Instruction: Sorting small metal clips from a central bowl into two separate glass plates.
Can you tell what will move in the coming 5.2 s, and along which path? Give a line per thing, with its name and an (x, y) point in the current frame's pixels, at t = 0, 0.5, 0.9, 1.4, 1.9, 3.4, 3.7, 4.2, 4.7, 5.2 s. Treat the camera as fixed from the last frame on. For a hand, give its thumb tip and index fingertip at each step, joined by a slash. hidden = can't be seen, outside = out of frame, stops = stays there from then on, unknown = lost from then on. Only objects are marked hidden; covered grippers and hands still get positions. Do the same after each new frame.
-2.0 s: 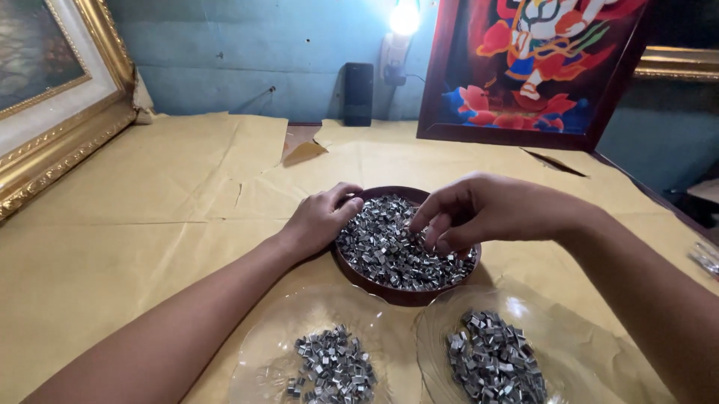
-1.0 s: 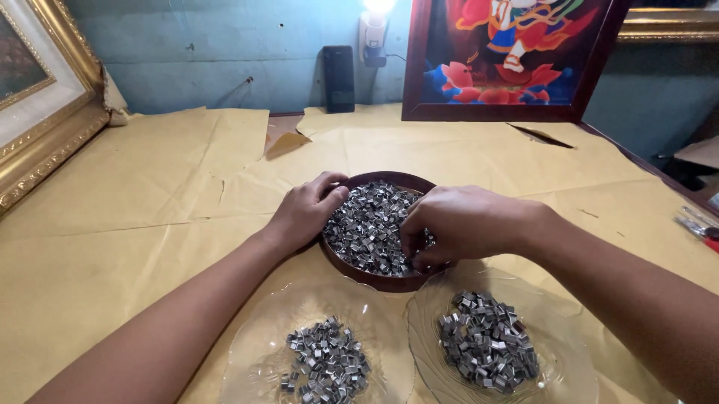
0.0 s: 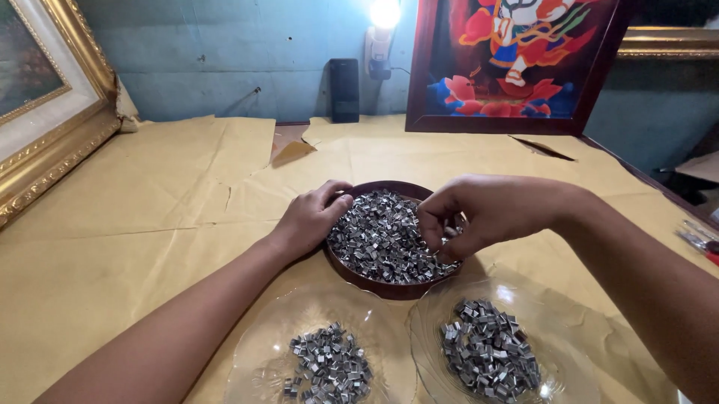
small silver metal clip: (438, 252) (451, 277) hidden hidden hidden hidden hidden hidden hidden hidden
right hand: (444, 256)/(436, 251) (466, 264)/(428, 268) (409, 268)/(410, 260) (412, 263)/(417, 256) (421, 245)/(409, 250) (492, 339)/(493, 349) (478, 336)/(490, 335) (475, 318)/(474, 320) (403, 293)/(398, 295) (373, 301)/(359, 294)

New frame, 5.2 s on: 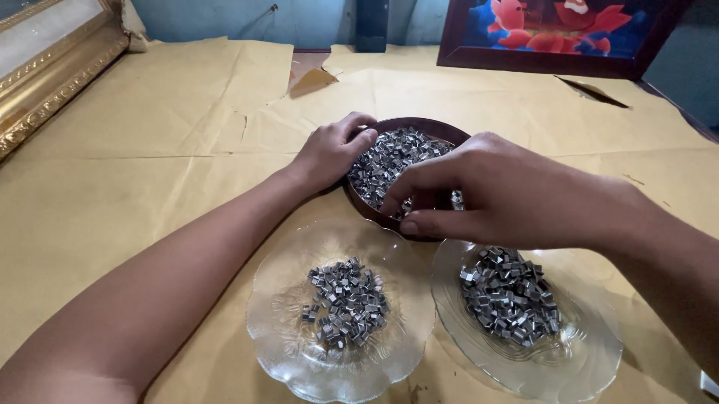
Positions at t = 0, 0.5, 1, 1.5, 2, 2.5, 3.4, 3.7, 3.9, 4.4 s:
right hand: (402, 229)/(386, 223) (511, 298)/(502, 268) (495, 281)/(504, 255) (454, 196)/(450, 184) (447, 168)/(433, 177) (451, 162)/(453, 170) (419, 180)/(422, 187) (395, 206)/(375, 203) (429, 200)/(409, 184) (433, 160)/(429, 172)

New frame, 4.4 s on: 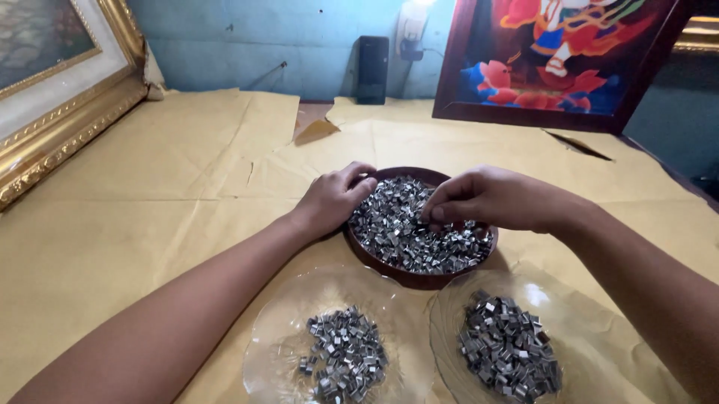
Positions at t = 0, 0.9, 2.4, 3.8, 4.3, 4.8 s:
right hand: (431, 213)/(427, 224) (423, 253)/(432, 249) (425, 236)/(431, 214) (436, 256)/(447, 248) (414, 245)/(419, 242) (439, 216)/(427, 214)

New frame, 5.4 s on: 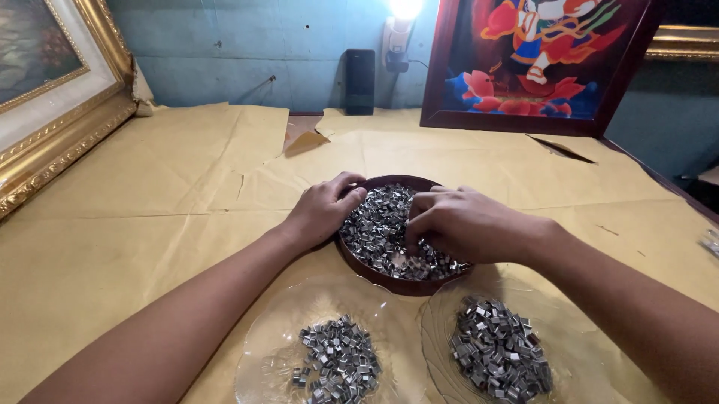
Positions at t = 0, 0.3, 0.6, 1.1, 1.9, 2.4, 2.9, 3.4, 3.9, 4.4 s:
right hand: (425, 239)/(401, 248) (416, 247)/(418, 238) (415, 256)/(418, 250) (404, 254)/(402, 253) (411, 268)/(421, 261) (414, 268)/(422, 266) (414, 251)/(421, 252) (411, 264)/(414, 258) (404, 263)/(419, 260) (444, 262)/(449, 276)

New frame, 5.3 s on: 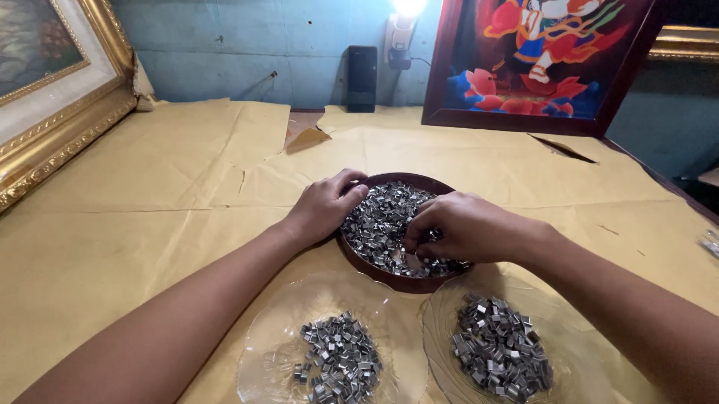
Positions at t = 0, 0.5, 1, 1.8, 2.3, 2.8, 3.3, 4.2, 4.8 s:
right hand: (418, 254)/(418, 251) (418, 249)/(417, 241) (401, 246)/(397, 248) (407, 250)/(410, 245) (402, 257)/(408, 253) (410, 255)/(409, 253) (406, 261)/(409, 254) (403, 261)/(404, 256) (389, 237)/(401, 252)

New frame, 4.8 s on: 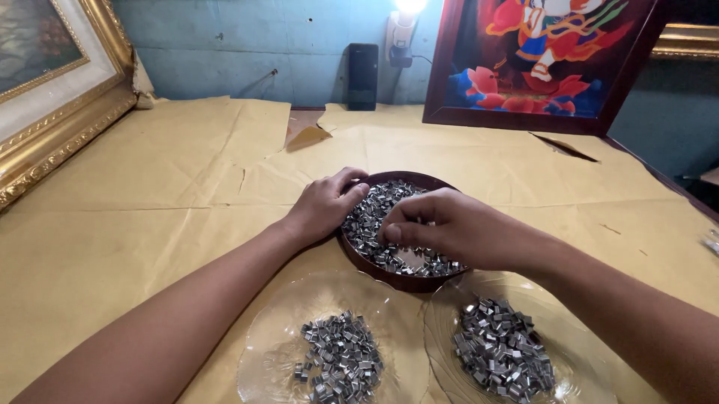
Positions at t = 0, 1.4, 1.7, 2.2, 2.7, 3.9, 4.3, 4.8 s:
small silver metal clip: (382, 238) (384, 377) stops
right hand: (389, 235)/(402, 250) (408, 253)/(415, 249) (412, 244)/(420, 246) (421, 262)/(421, 257) (423, 261)/(413, 257) (427, 249)/(437, 242) (426, 254)/(418, 252) (417, 249)/(413, 244)

